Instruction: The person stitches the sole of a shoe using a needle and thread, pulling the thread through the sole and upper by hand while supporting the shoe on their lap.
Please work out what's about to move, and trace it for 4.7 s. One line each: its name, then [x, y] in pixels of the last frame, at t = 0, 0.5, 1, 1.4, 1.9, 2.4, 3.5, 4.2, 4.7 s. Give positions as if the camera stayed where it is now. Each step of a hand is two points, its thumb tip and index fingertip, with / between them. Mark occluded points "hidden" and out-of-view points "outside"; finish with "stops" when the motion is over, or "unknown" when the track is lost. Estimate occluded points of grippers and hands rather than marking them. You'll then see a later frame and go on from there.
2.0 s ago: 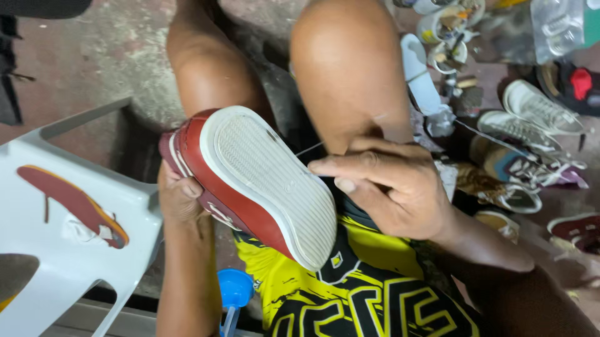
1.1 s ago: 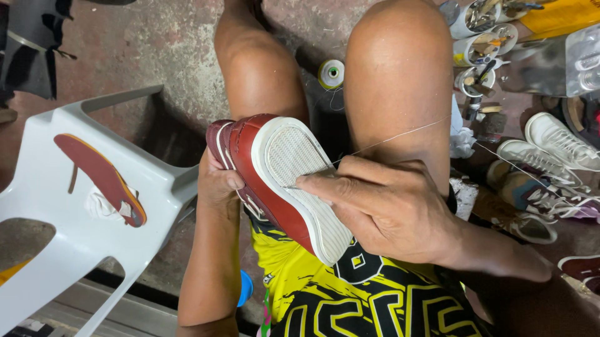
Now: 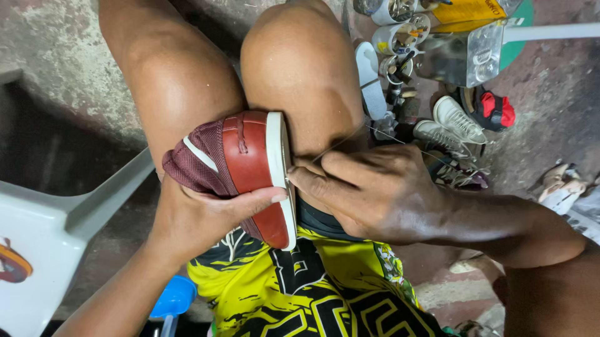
red high-top shoe with white sole: [242, 168] [227, 167] [233, 181] [241, 206] [259, 214] [254, 219] [236, 198] [231, 192] [233, 192]
wooden-handled stitching awl: [298, 168] [286, 165] [305, 170] [320, 174] [359, 163] [357, 172] [306, 183] [307, 172] [368, 144]
white thread: [337, 145] [337, 145] [226, 172] [129, 195] hidden hidden hidden hidden [310, 152]
left hand: [278, 197]/[260, 160] [274, 189]/[259, 157] [277, 189]/[254, 155] [37, 195]/[65, 209] [222, 220]/[228, 205] [170, 192]/[195, 196] [234, 193]/[229, 158] [234, 207]/[222, 159] [226, 203]/[221, 156]
right hand: [315, 190]/[296, 170] [309, 179]/[287, 165] [294, 182]/[288, 174] [324, 176]/[315, 170] [337, 166]/[330, 162] [337, 176]/[325, 171] [318, 187]/[309, 177] [298, 193]/[330, 165] [330, 153]/[380, 139]

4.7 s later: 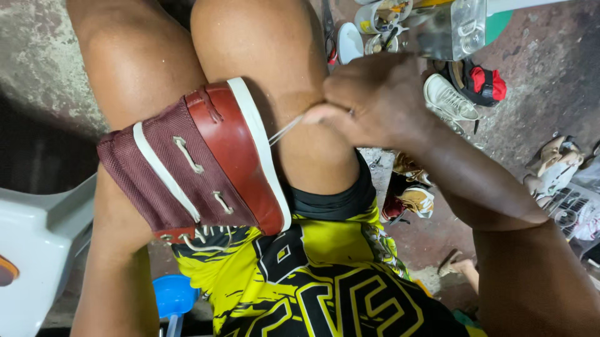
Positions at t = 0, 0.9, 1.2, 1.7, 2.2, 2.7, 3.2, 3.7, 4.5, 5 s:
red high-top shoe with white sole: [199, 167] [211, 147] [211, 147] [202, 147] [196, 169] [213, 165] [218, 178] [215, 180] [211, 181] [223, 178]
wooden-handled stitching awl: [339, 111] [346, 136] [349, 145] [343, 117] [332, 139] [319, 162] [322, 156] [305, 144] [300, 146] [318, 154]
white thread: [286, 130] [305, 133] [304, 155] [296, 142] [310, 159] [300, 164] [297, 152] [293, 126] [96, 194] [295, 145]
left hand: [197, 183]/[188, 135] [296, 155]/[287, 149] [276, 179]/[289, 139] [313, 175]/[283, 100] [308, 192]/[278, 113] [320, 186]/[296, 107] [183, 199]/[188, 188] [134, 186]/[151, 189] [61, 186]/[48, 205] [188, 195]/[189, 178]
right hand: [302, 125]/[352, 105] [313, 203]/[320, 157] [314, 163]/[313, 156] [320, 120]/[331, 115] [549, 124]/[557, 125] [321, 152]/[305, 121] [280, 194]/[282, 102] [258, 178]/[265, 96] [251, 177]/[258, 102] [278, 182]/[286, 83]

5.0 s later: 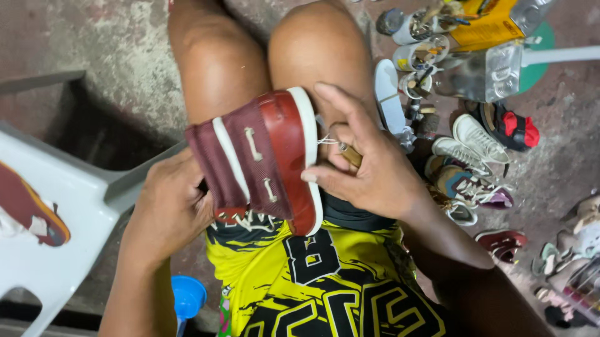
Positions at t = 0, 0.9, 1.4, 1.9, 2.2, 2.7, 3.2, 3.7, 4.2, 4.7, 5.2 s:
red high-top shoe with white sole: [260, 164] [241, 167] [245, 172] [243, 168] [244, 163] [250, 159] [253, 185] [250, 185] [251, 180] [263, 158] [247, 148]
wooden-handled stitching awl: [347, 152] [384, 134] [362, 100] [351, 84] [356, 85] [408, 136] [352, 185] [274, 199] [282, 194] [320, 153] [293, 146]
white thread: [326, 141] [323, 148] [367, 67] [308, 143] [307, 137] [338, 118] stops
left hand: [226, 177]/[229, 162] [228, 182]/[207, 147] [246, 196]/[222, 146] [233, 197]/[217, 154] [229, 181]/[218, 143] [230, 158]/[227, 126] [203, 195]/[189, 127] [204, 203]/[202, 127] [219, 196]/[211, 126] [278, 178]/[267, 138] [280, 166]/[269, 128]
right hand: [307, 175]/[325, 85] [359, 138]/[362, 143] [353, 121]/[350, 146] [337, 95]/[337, 120] [348, 80]/[348, 109] [420, 110]/[392, 104] [347, 186]/[331, 169] [312, 204]/[282, 189] [326, 202]/[292, 183] [350, 163]/[322, 146] [325, 156]/[297, 143]

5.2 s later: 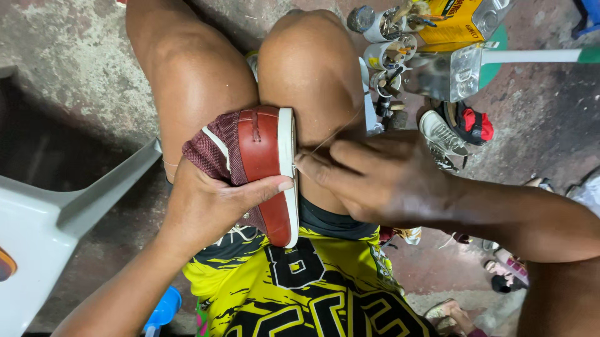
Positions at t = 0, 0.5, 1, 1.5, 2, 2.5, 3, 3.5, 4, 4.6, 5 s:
red high-top shoe with white sole: [253, 167] [248, 156] [256, 175] [254, 180] [252, 184] [332, 191] [369, 195] [365, 196] [383, 195] [331, 183] [296, 182]
wooden-handled stitching awl: [300, 162] [293, 146] [326, 163] [320, 162] [319, 162] hidden hidden hidden hidden hidden hidden
white thread: [328, 139] [328, 139] hidden hidden hidden [192, 225] [232, 214] [234, 198] [243, 194] [229, 202] [193, 194]
left hand: [288, 184]/[274, 142] [282, 173]/[267, 139] [282, 178]/[269, 144] [283, 180]/[269, 141] [265, 185]/[267, 153] [109, 241]/[117, 228] [262, 286]/[226, 277] [321, 307]/[301, 289] [337, 333]/[308, 320] [336, 251]/[340, 231] [253, 231]/[234, 220]
right hand: [332, 173]/[305, 160] [315, 158]/[294, 148] [302, 164]/[300, 160] [297, 165]/[302, 166] [324, 167]/[312, 161] [375, 156]/[372, 144] [400, 163]/[383, 150] [399, 163]/[383, 149] [409, 149]/[392, 134] [396, 130]/[382, 116] [353, 157]/[357, 149]

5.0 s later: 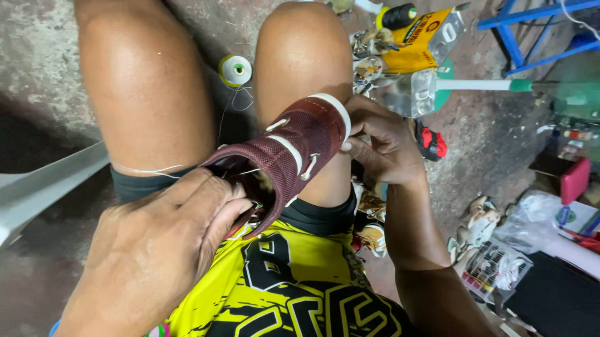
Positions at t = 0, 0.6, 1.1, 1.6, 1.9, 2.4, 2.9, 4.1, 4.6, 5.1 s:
red high-top shoe with white sole: [286, 164] [286, 158] [284, 158] [271, 160] [266, 153] [234, 159] [237, 154] [230, 153] [284, 129] [284, 129]
wooden-handled stitching awl: hidden [361, 142] [359, 142] [354, 147] [355, 146] hidden hidden [384, 139] [375, 150] hidden
white thread: [173, 170] [157, 166] [146, 164] [198, 180] hidden hidden hidden [324, 143] [336, 138] [324, 144]
left hand: [242, 208]/[221, 196] [255, 198]/[243, 190] [246, 192]/[234, 186] [178, 165]/[202, 162] [232, 176]/[235, 168] [226, 188]/[223, 138] [231, 184]/[226, 137] [188, 180]/[181, 149] [338, 170]/[347, 149] [321, 157]/[332, 143]
right hand: [339, 146]/[343, 140] [333, 147]/[341, 140] [334, 148]/[337, 141] [330, 151]/[331, 143] [330, 150]/[326, 144] [325, 154]/[322, 146] [315, 158]/[320, 146] [358, 134]/[390, 132] [349, 151]/[382, 147] [333, 198]/[344, 166]

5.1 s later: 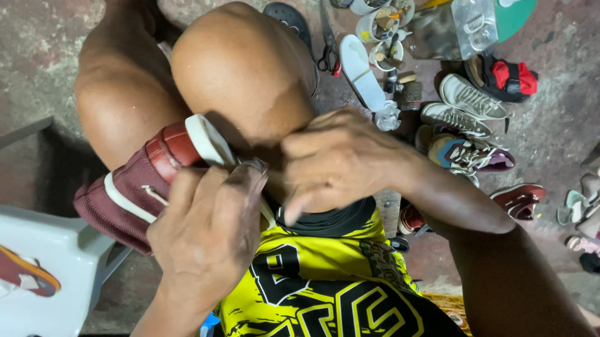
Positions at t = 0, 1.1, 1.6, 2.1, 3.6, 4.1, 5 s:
red high-top shoe with white sole: [157, 183] [163, 186] [162, 187] [188, 190] [175, 198] [179, 188] [196, 192]
wooden-handled stitching awl: hidden [475, 78] [427, 101] [322, 151] [274, 164] [274, 159] [291, 170]
white thread: [258, 164] [301, 163] [284, 164] [283, 158] [128, 240] [110, 223] [271, 156]
left hand: [252, 181]/[248, 169] [285, 201]/[238, 136] [288, 196]/[234, 118] [112, 227]/[112, 218] [153, 226]/[117, 256] [81, 236]/[75, 273] [188, 220]/[184, 205]
right hand: [288, 215]/[303, 173] [462, 87]/[471, 88] [443, 117]/[443, 110] [310, 168]/[288, 128] [234, 199]/[236, 132] [231, 191]/[234, 132] [263, 195]/[262, 113]

